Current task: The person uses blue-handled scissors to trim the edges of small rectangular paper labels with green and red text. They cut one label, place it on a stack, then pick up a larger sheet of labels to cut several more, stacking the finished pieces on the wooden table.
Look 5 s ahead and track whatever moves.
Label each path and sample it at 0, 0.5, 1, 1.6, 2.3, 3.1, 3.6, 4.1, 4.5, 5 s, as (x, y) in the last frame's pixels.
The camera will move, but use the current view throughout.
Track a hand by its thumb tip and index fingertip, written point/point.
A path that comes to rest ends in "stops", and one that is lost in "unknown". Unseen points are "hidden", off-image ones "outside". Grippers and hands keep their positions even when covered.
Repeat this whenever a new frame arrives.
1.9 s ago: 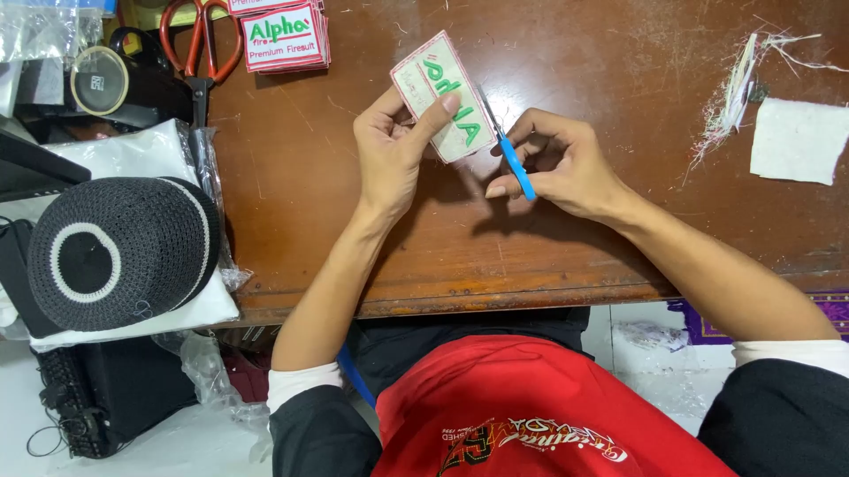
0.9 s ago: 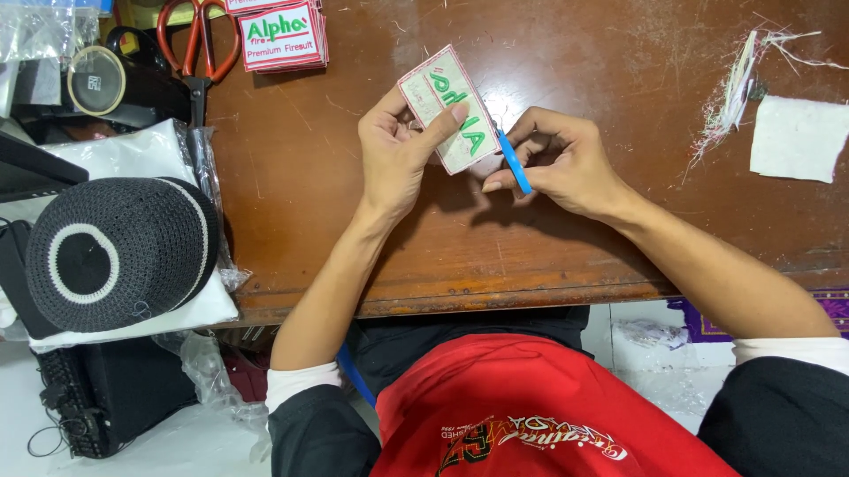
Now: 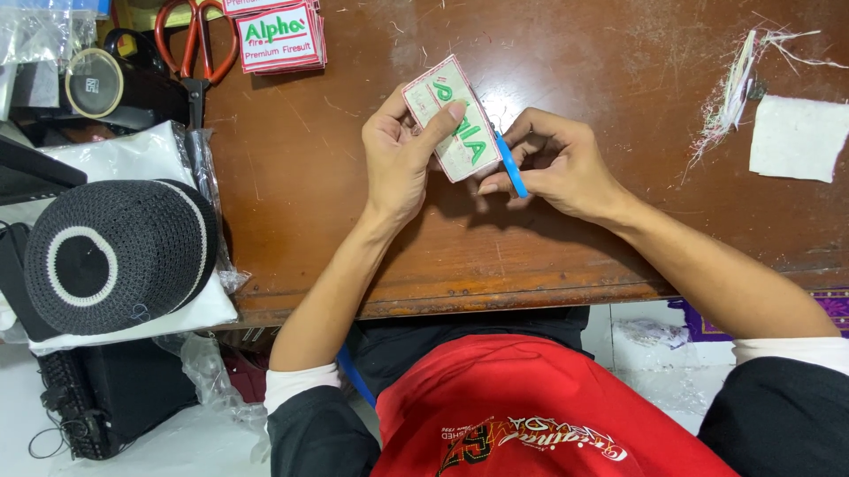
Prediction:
white Alpha label with red border: (452, 118) (451, 116) (455, 122) (456, 129) (458, 132) (455, 131) (455, 130) (457, 132) stops
right hand: (487, 193)/(505, 162) (485, 192)/(501, 161) (489, 193)/(504, 161) (488, 187)/(504, 161) (490, 185)/(502, 159) (488, 190)/(504, 159) (492, 184)/(506, 159) (491, 185)/(506, 157) (491, 172)/(505, 153) (491, 183)/(505, 153)

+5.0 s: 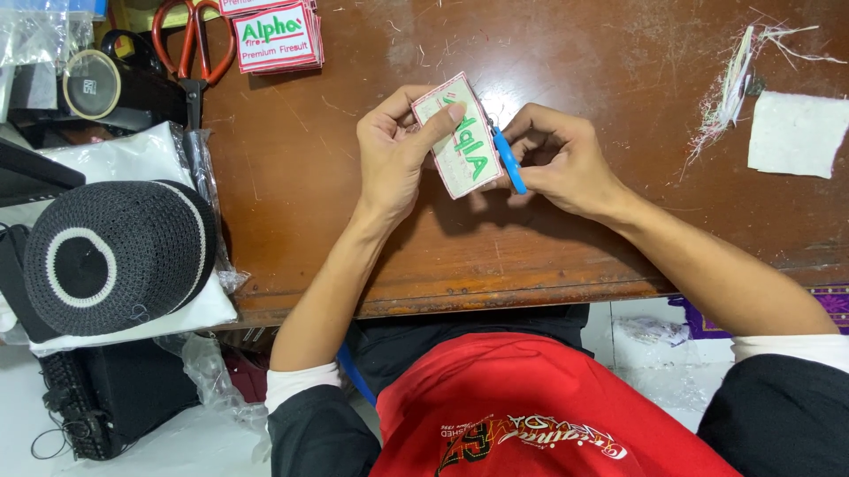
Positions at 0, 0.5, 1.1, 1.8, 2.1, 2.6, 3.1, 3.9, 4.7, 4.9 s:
blue-handled scissors: (499, 136) (497, 135) (500, 133) (557, 68) (580, 56) (568, 67) (586, 51) (545, 94) (516, 130) (550, 80)
white Alpha label with red border: (458, 135) (457, 134) (457, 134) (458, 123) (463, 91) (464, 98) (494, 112) (485, 150) (432, 135) (451, 151)
left hand: (460, 110)/(453, 102) (461, 110)/(452, 101) (460, 109)/(451, 99) (455, 116)/(441, 94) (467, 151)/(468, 146) (474, 159)/(471, 155) (499, 171)/(496, 164) (493, 131)/(491, 124) (452, 113)/(448, 106) (473, 131)/(472, 124)
right hand: (490, 182)/(503, 151) (487, 176)/(502, 153) (489, 180)/(503, 149) (521, 105)/(544, 92) (537, 89)/(569, 87) (527, 100)/(557, 96) (550, 82)/(567, 80) (510, 131)/(547, 108) (503, 176)/(527, 144) (517, 136)/(551, 95)

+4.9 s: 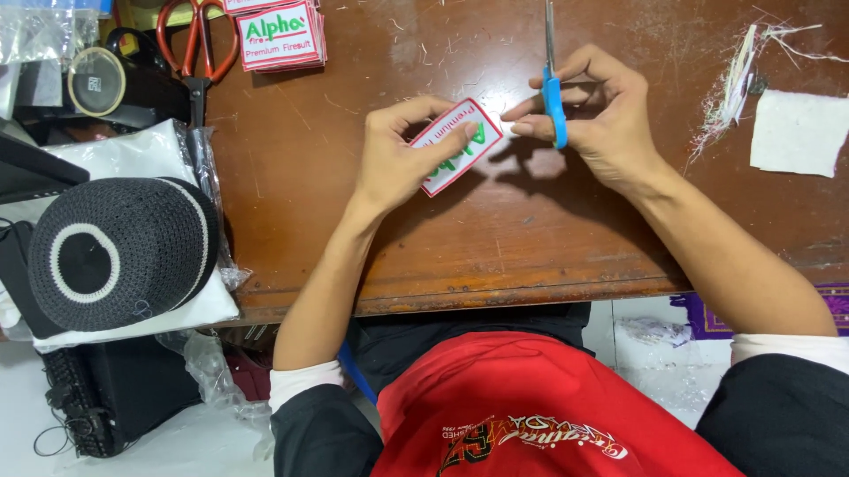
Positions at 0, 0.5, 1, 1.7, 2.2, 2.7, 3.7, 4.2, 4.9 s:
blue-handled scissors: (550, 77) (553, 79) (540, 88) (537, 91) (529, 97) (555, 72) (516, 138) (504, 148) (502, 147)
white Alpha label with red border: (451, 147) (462, 152) (463, 153) (459, 150) (462, 153) (462, 123) (439, 134) stops
left hand: (474, 128)/(473, 120) (483, 134)/(483, 129) (483, 134)/(482, 131) (482, 130)/(481, 128) (481, 133)/(480, 132) (471, 121)/(475, 101) (453, 117)/(451, 107) (459, 106)/(456, 98) (459, 104)/(456, 95)
right hand: (518, 132)/(552, 91) (517, 118)/(558, 85) (511, 130)/(548, 95) (513, 129)/(554, 96) (504, 135)/(536, 101) (517, 119)/(544, 99) (511, 194)/(510, 143) (498, 204)/(504, 162) (495, 201)/(502, 161)

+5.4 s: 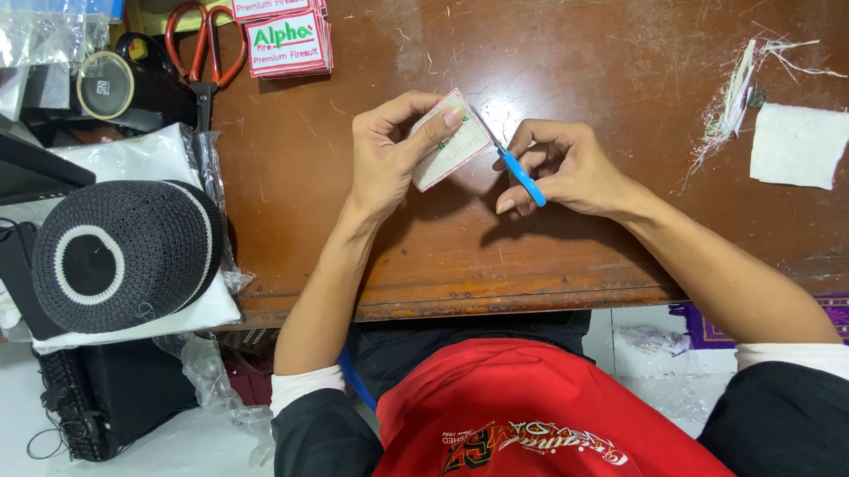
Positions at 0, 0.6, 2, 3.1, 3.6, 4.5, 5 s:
blue-handled scissors: (507, 156) (506, 152) (516, 141) (577, 74) (575, 76) (574, 76) (555, 89)
white Alpha label with red border: (444, 139) (450, 145) (423, 132) (484, 160) (485, 159) (481, 153) (479, 152)
left hand: (465, 112)/(461, 105) (473, 118)/(469, 112) (439, 107)/(450, 100) (494, 148)/(481, 143) (492, 147)/(481, 136) (486, 141)/(475, 130) (486, 138)/(472, 130)
right hand: (495, 211)/(502, 170) (492, 204)/(503, 166) (507, 193)/(523, 164) (529, 121)/(577, 87) (529, 118)/(573, 88) (529, 122)/(579, 89) (517, 138)/(554, 105)

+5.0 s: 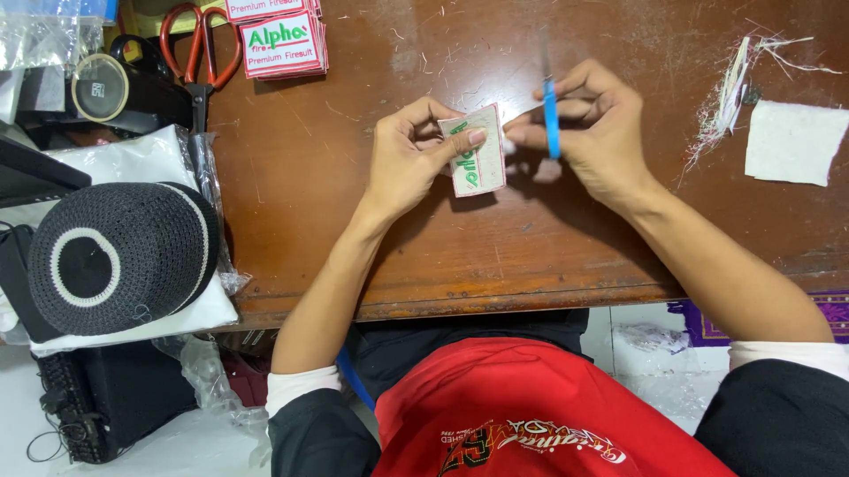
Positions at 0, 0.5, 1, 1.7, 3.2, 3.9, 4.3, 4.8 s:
blue-handled scissors: (549, 87) (554, 86) (545, 96) (560, 77) (507, 154) stops
white Alpha label with red border: (474, 151) (475, 151) (486, 149) (467, 144) (452, 140) (457, 143) stops
left hand: (480, 137)/(466, 129) (478, 136)/(464, 128) (486, 139)/(472, 132) (470, 127)/(454, 123) (451, 119)/(441, 112) (455, 122)/(448, 115) stops
right hand: (511, 136)/(548, 103) (517, 132)/(555, 98) (506, 140)/(550, 104) (523, 124)/(559, 92) (493, 201)/(518, 175) (494, 203)/(514, 173) (493, 204)/(515, 176) (494, 196)/(517, 170)

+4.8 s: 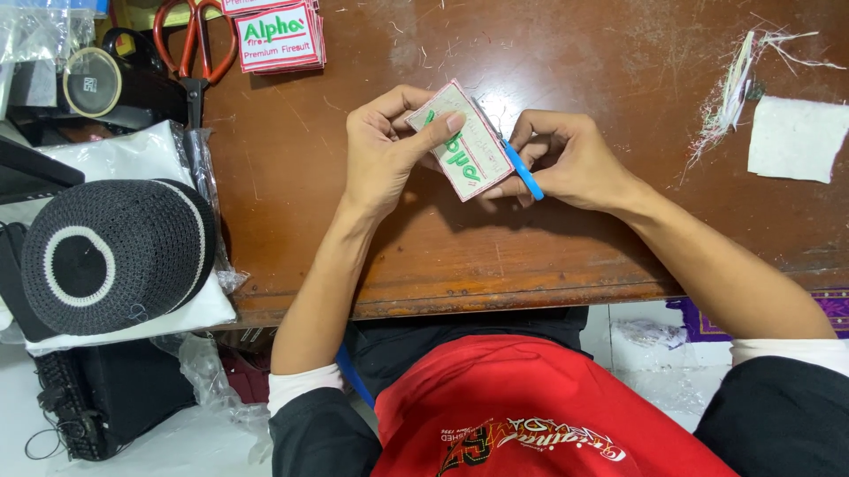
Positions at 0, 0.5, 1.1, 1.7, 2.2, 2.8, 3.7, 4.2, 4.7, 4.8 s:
white Alpha label with red border: (460, 140) (462, 144) (467, 148) (423, 112) (415, 83) (421, 95) (426, 97) (431, 98) (419, 90) (412, 85)
left hand: (459, 120)/(451, 114) (462, 123)/(454, 117) (469, 128)/(461, 122) (437, 108)/(407, 56) (444, 114)/(438, 87) (454, 114)/(434, 98) (459, 114)/(438, 100) (465, 116)/(443, 103) (457, 106)/(436, 96) (448, 106)/(441, 95)
right hand: (495, 193)/(518, 167) (496, 188)/(513, 166) (498, 185)/(514, 165) (493, 193)/(518, 164) (491, 202)/(516, 171) (482, 202)/(494, 166) (484, 198)/(497, 164) (482, 195)/(495, 161) (483, 188)/(498, 155) (492, 195)/(514, 166)

